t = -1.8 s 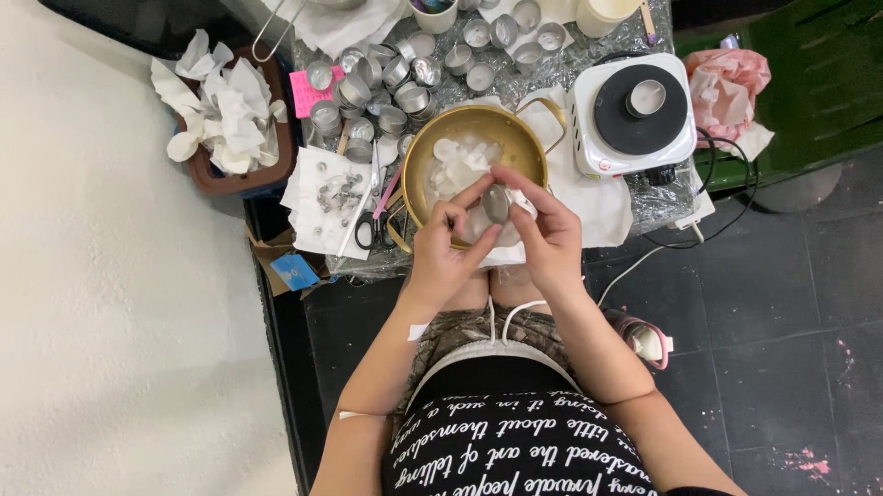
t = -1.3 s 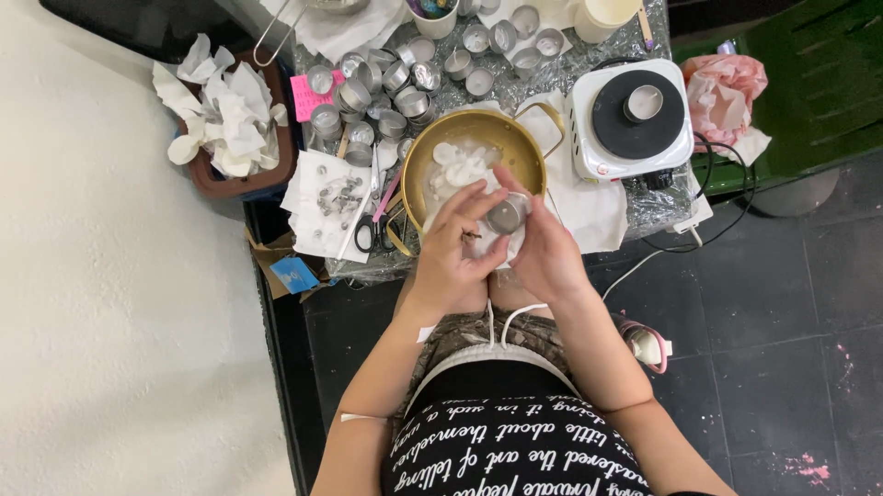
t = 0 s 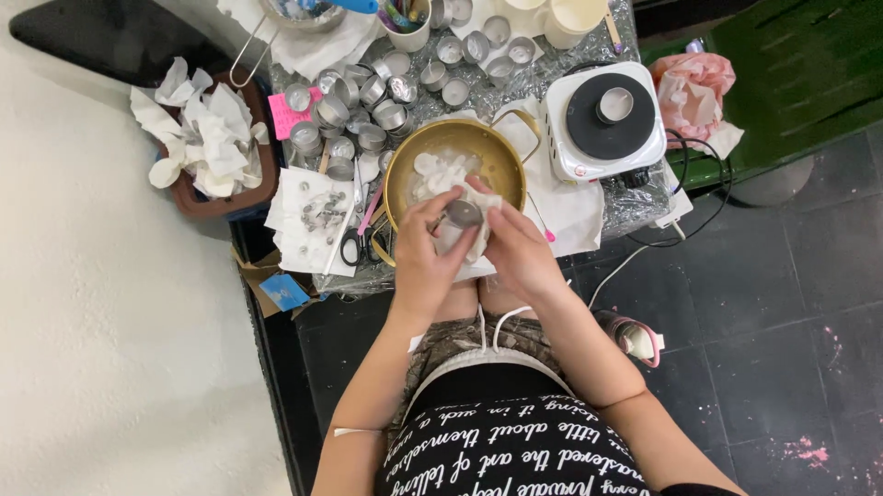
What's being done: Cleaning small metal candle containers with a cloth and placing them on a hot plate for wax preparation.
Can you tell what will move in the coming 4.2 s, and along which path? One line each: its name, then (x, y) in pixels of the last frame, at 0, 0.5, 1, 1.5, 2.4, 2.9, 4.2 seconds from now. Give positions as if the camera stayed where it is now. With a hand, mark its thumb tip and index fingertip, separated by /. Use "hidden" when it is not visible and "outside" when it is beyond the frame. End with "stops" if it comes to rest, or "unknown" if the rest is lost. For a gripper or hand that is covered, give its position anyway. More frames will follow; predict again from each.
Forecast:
small metal tealight cup: (464, 214) (486, 206) (566, 123) (572, 101) (597, 109) stops
white paper tissue: (476, 225) (572, 212) (593, 223) (599, 220) (634, 183) (492, 83) (417, 79)
metal tweezers: (433, 229) (462, 211) (569, 91) (569, 71) (431, 223) (413, 232) (440, 223)
left hand: (477, 229)/(450, 195) (501, 222)/(473, 189) (574, 138)/(560, 103) (575, 120)/(556, 86) (446, 217)/(450, 223) (425, 232)/(425, 232) (444, 227)/(438, 217)
right hand: (502, 208)/(480, 187) (562, 220)/(555, 217) (566, 216)/(571, 212) (569, 213)/(571, 211) (626, 187)/(620, 175) (500, 85)/(515, 50) (651, 194)/(652, 187)

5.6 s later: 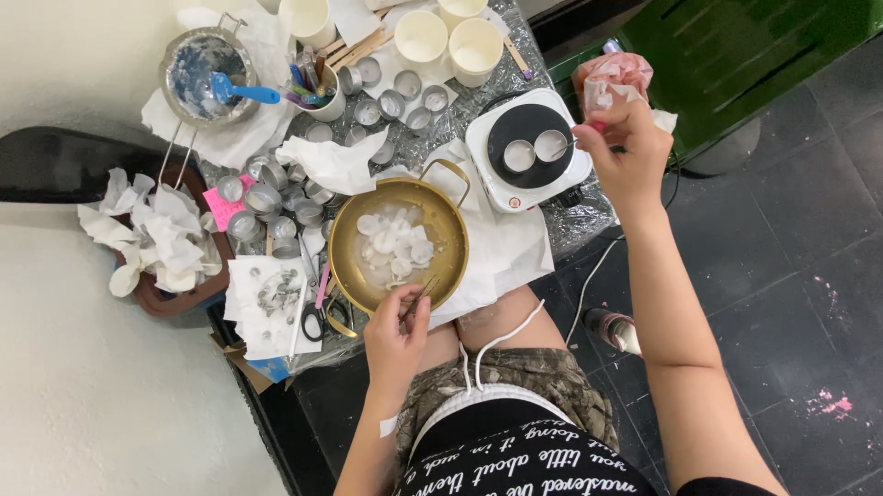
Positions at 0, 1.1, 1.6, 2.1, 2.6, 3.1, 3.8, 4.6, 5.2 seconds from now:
metal tweezers: (411, 303) (515, 187) (530, 176) (484, 240) (477, 241) (530, 168) hidden hidden hidden
left hand: (427, 300)/(417, 288) (516, 195)/(506, 193) (519, 190)/(523, 173) (482, 251)/(478, 239) (479, 244)/(475, 232) (512, 185)/(525, 164) (510, 177)/(521, 156) stops
right hand: (581, 122)/(601, 121) (571, 126)/(592, 121) (585, 122)/(599, 120) (567, 126)/(583, 126) (593, 127)/(609, 131) (588, 126)/(592, 118) (575, 123)/(579, 122) (575, 131)/(577, 133) (577, 129)/(578, 130)

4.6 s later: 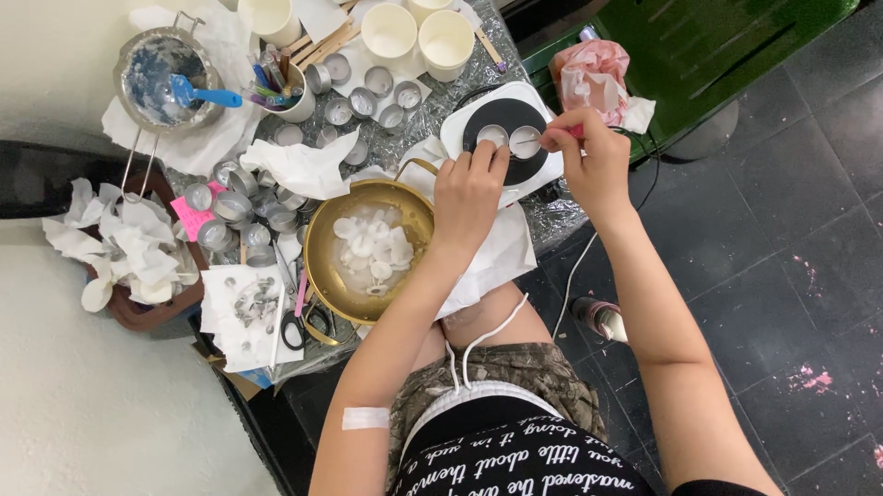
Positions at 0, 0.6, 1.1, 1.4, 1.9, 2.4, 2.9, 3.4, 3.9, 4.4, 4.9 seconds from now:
pink-handled needle tool: (561, 134) (558, 132) (562, 139) (561, 137) (554, 132) (552, 133) (547, 136) (551, 129) (577, 121) (569, 123) (570, 127)
right hand: (554, 124)/(557, 127) (556, 122)/(557, 123) (557, 131)/(557, 131) (554, 127)/(554, 129) (546, 121)/(547, 124) (547, 126)/(543, 121) (527, 130)/(551, 134) (540, 125)/(541, 131) (568, 116)/(564, 126) (547, 117)/(566, 135) (552, 127)/(564, 136)

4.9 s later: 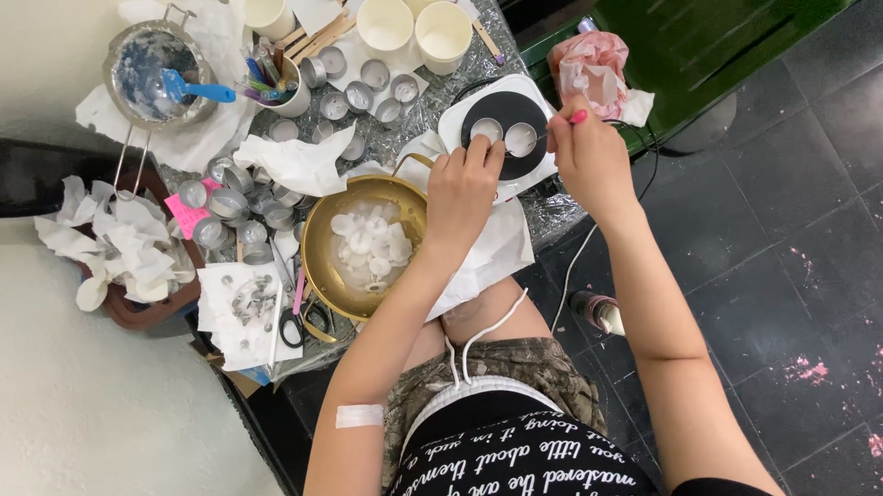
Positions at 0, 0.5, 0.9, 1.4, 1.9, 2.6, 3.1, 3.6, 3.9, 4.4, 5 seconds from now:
metal tweezers: hidden (493, 165) (404, 252) (368, 295) (368, 296) (365, 296) (364, 297) (354, 304) stops
pink-handled needle tool: (568, 121) (578, 126) (536, 122) (523, 113) (538, 105) (532, 107) (528, 112) (538, 112) (564, 105) (604, 120) (566, 129)
left hand: (487, 172)/(495, 144) (481, 178)/(485, 155) (418, 244)/(412, 230) (371, 305)/(363, 293) (368, 303)/(360, 291) (367, 304)/(359, 294) (366, 305)/(357, 295) (360, 308)/(352, 298) (356, 309)/(348, 301) (362, 305)/(355, 297) (363, 306)/(356, 298)
right hand: (550, 121)/(562, 130) (564, 118)/(561, 129) (524, 114)/(525, 122) (505, 111)/(514, 117) (518, 101)/(520, 110) (514, 104)/(517, 110) (513, 107)/(516, 113) (518, 110)/(523, 116) (544, 102)/(547, 108) (589, 115)/(598, 116) (548, 132)/(565, 133)

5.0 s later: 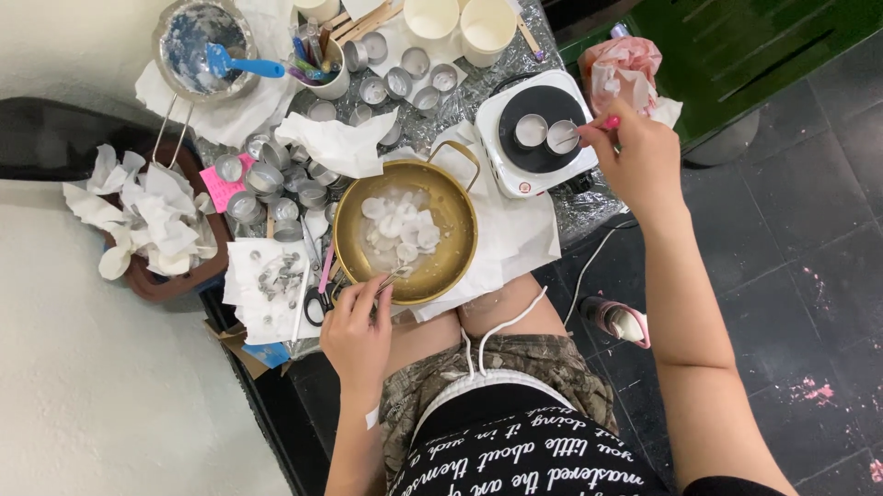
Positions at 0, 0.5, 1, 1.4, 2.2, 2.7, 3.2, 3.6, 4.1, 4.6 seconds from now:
pink-handled needle tool: (600, 125) (603, 129) (616, 134) (599, 127) (609, 128) (587, 128) (602, 108) (616, 121) (605, 115) (603, 108)
right hand: (582, 128)/(599, 130) (584, 125)/(598, 132) (596, 133)/(609, 136) (583, 125)/(592, 129) (595, 128)/(603, 127) (572, 127)/(584, 130) (586, 108)/(596, 114) (600, 117)/(600, 119) (589, 114)/(600, 117) (579, 106)/(593, 114)

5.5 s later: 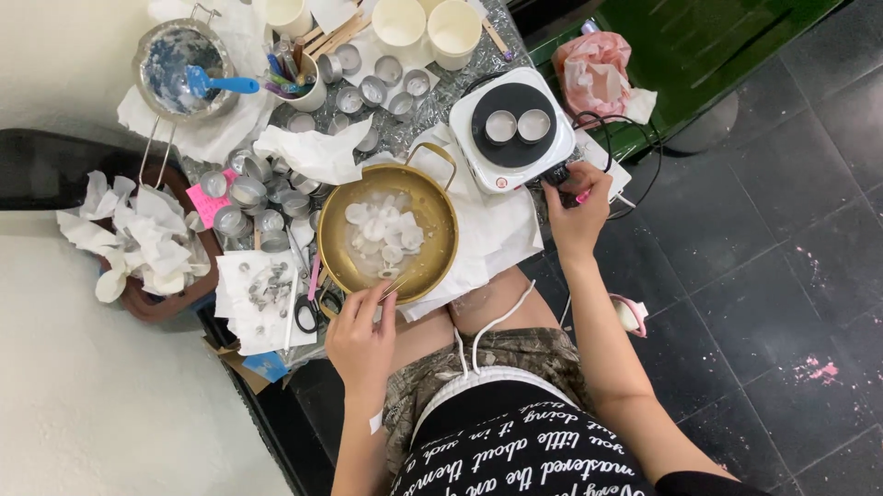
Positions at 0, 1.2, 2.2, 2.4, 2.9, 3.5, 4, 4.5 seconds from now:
right hand: (545, 183)/(578, 178) (554, 181)/(571, 194) (552, 183)/(570, 203) (552, 183)/(569, 203) (565, 177)/(578, 197) (558, 185)/(584, 196) (568, 182)/(579, 197) (568, 181)/(579, 200)

